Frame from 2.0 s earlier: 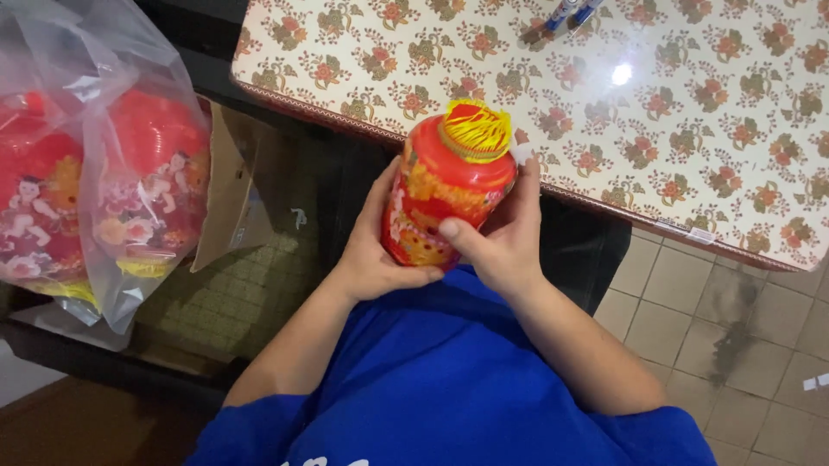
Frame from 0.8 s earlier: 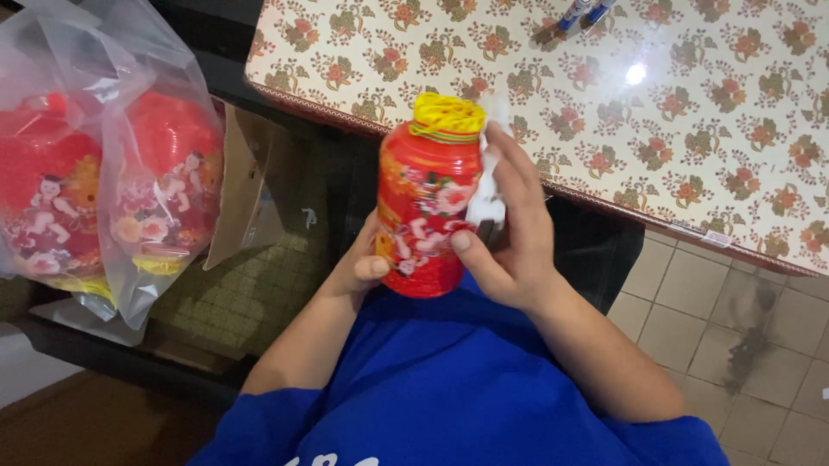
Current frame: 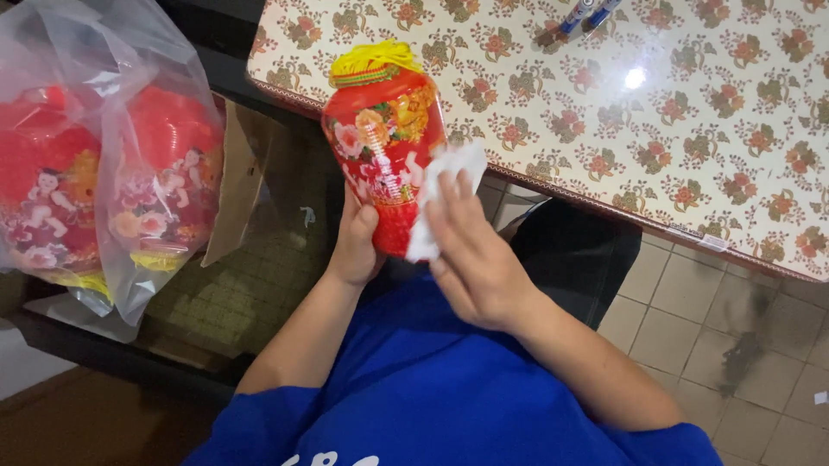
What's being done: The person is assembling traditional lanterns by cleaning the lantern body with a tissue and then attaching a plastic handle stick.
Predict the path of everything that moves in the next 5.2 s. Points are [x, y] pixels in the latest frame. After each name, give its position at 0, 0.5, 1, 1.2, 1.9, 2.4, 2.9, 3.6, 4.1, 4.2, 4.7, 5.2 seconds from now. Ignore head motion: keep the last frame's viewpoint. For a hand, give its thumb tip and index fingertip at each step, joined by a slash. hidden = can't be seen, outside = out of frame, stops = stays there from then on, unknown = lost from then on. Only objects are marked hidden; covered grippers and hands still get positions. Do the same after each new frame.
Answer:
large red floral lantern with yellow tassel: [387, 153] [397, 173] [411, 144] [405, 141] [388, 160] [425, 196] [441, 201] [400, 180] [382, 157] [391, 165] [375, 159] [408, 165]
white tissue: [444, 192] [444, 204] [431, 225] [418, 210] [436, 224] [487, 188] [507, 184] [485, 193] [427, 227] [447, 207] [461, 179] [472, 179]
left hand: [378, 209]/[373, 145] [371, 221]/[390, 162] [403, 218]/[381, 127] [405, 229]/[374, 135] [367, 202]/[359, 132] [423, 264]/[420, 168] [440, 265]/[421, 178] [408, 255]/[400, 162] [372, 212]/[357, 135] [368, 220]/[364, 143] [334, 202]/[358, 141] [400, 205]/[354, 122]
right hand: [433, 261]/[426, 206] [444, 249]/[445, 190] [440, 225]/[446, 219] [426, 252]/[422, 209] [444, 266]/[441, 201] [458, 223]/[445, 172] [501, 213]/[492, 157] [427, 248]/[456, 158] [435, 273]/[446, 193] [443, 241]/[451, 173] [449, 194]/[429, 232] [446, 215]/[440, 180]

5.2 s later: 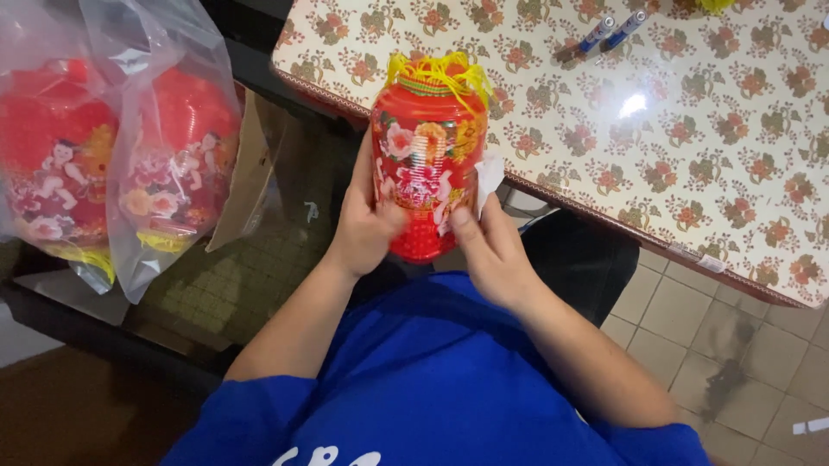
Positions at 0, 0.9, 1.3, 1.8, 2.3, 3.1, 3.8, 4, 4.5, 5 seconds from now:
large red floral lantern with yellow tassel: [427, 162] [455, 197] [453, 160] [442, 141] [459, 169] [446, 197] [444, 170] [428, 153] [422, 144] [451, 168]
white tissue: [488, 181] [543, 129] [534, 166] [518, 157] [540, 153] hidden hidden hidden [496, 144] [508, 124]
left hand: [418, 199]/[378, 115] [428, 254]/[423, 142] [406, 192]/[403, 111] [407, 195]/[395, 113] [447, 264]/[418, 124] [432, 279]/[430, 148] [454, 256]/[380, 112] [432, 230]/[362, 101] [446, 228]/[357, 102] [459, 246]/[394, 126]
right hand: [461, 213]/[455, 180] [534, 159]/[477, 159] [464, 200]/[456, 153] [472, 206]/[447, 162] [484, 187]/[453, 152] [503, 145]/[500, 133] [476, 198]/[463, 128] [437, 237]/[439, 147] [470, 216]/[498, 136] [478, 190]/[515, 108]

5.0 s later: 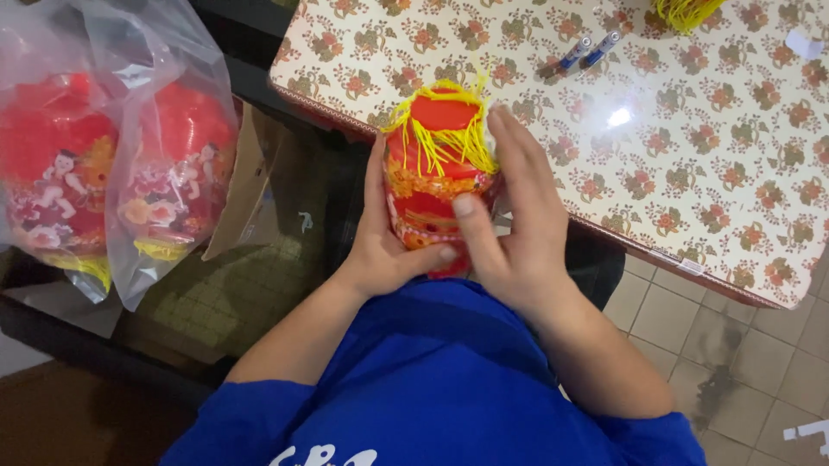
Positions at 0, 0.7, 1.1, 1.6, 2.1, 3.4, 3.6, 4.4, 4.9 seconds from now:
large red floral lantern with yellow tassel: [439, 177] [387, 143] [381, 129] [367, 90] [385, 72] [384, 35] outside stops
white tissue: [491, 136] hidden hidden [492, 179] [580, 121] stops
orange-red handle stick of the large lantern: hidden hidden hidden hidden hidden [583, 145] [587, 139] [593, 148] [602, 145]
left hand: [448, 251]/[385, 140] [401, 214]/[331, 127] [402, 203]/[328, 119] [375, 159]/[307, 78] [361, 121]/[344, 53] [403, 49]/[325, 65] [378, 71]/[325, 81] [540, 112]/[562, 73] [500, 81]/[519, 28]
right hand: [464, 197]/[496, 121] [420, 254]/[473, 158] [420, 253]/[440, 179] [498, 185]/[504, 146] [572, 185]/[631, 107] [566, 168]/[575, 136] [578, 164]/[584, 140] [586, 162]/[582, 138] [595, 162]/[594, 137]

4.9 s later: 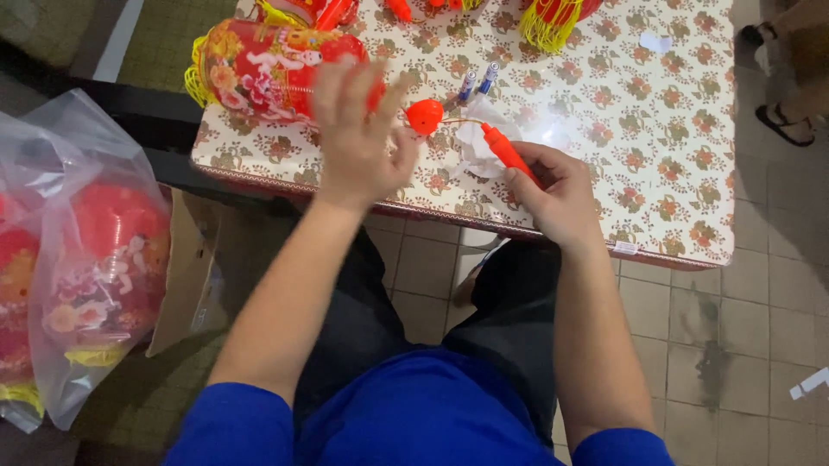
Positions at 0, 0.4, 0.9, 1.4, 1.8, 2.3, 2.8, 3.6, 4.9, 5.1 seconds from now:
large red floral lantern with yellow tassel: [288, 74] [295, 77] [308, 95] [346, 117] [368, 106] [385, 118] [634, 65] outside stops
orange-red handle stick of the large lantern: [510, 155] [511, 151] [505, 151] [410, 117] [414, 95] [432, 94] [700, 70] hidden [651, 79] [651, 79]
left hand: [406, 118]/[403, 70] [364, 135]/[331, 37] [328, 156]/[304, 55] [360, 112]/[307, 74] [335, 99]/[344, 81] [346, 128]/[345, 105] [411, 144]/[417, 114] [414, 143]/[403, 105] [395, 132]/[383, 96] [373, 120]/[365, 94]
right hand: [508, 172]/[502, 150] [510, 168]/[507, 147] [503, 166]/[502, 144] [401, 144]/[413, 96] [416, 130]/[413, 95] [382, 178]/[422, 80] [625, 112]/[718, 43] outside/[658, 10] [404, 155]/[397, 128] [403, 156]/[398, 135]

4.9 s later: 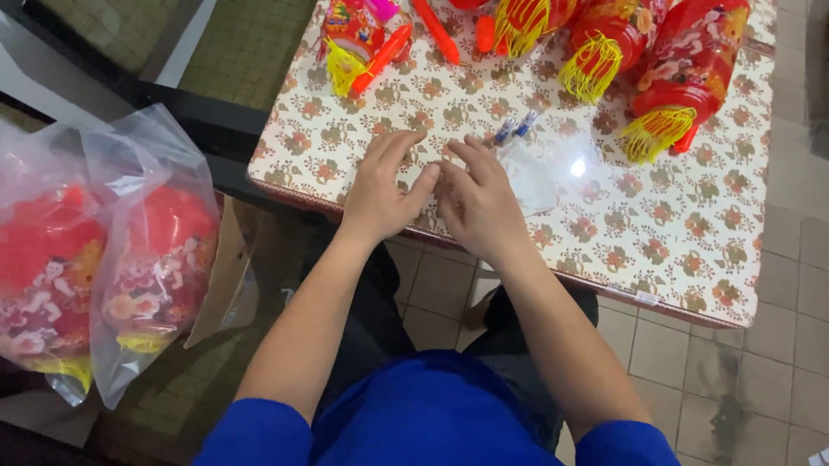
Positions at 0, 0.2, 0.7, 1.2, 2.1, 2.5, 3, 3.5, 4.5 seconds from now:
small red lantern with pink top: [356, 31] [356, 31] [356, 31] [356, 31] [350, 33] [362, 36] [364, 38] [370, 51] [370, 51]
orange-red handle stick of the small lantern: [381, 60] [381, 60] [381, 60] [399, 48] [421, 141] [445, 162] [443, 163] [441, 160] [442, 167]
left hand: [436, 169]/[428, 135] [417, 157]/[412, 132] [368, 113]/[369, 97] [404, 93]/[408, 64] [426, 134]/[422, 116] [443, 155]/[437, 139] [416, 130]/[434, 125] [428, 134]/[438, 131] [424, 135]/[433, 130]
right hand: [441, 188]/[437, 164] [439, 189]/[437, 170] [441, 187]/[438, 174] [446, 182]/[442, 175] [437, 184]/[440, 171] [440, 190]/[451, 154] [462, 177]/[442, 169] [459, 168]/[450, 201] [476, 166]/[454, 177]

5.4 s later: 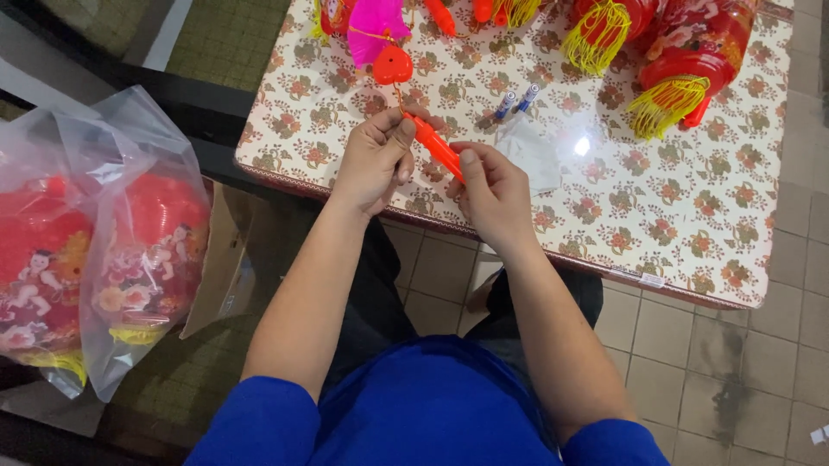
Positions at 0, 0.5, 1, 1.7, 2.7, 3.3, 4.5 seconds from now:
blue and silver battery: [504, 106] [504, 106] [504, 106] [504, 106] [506, 105] [474, 143] hidden
left hand: [418, 114]/[430, 109] [421, 111]/[429, 106] [420, 115]/[426, 112] [461, 162]/[464, 127] [434, 141]/[452, 127] [457, 168]/[472, 145] [449, 159]/[462, 134]
right hand: [467, 151]/[451, 152] [452, 161]/[453, 151] [441, 167]/[449, 148] [451, 167]/[447, 154] [494, 103]/[501, 99] [465, 128]/[469, 129] [530, 93]/[528, 72]

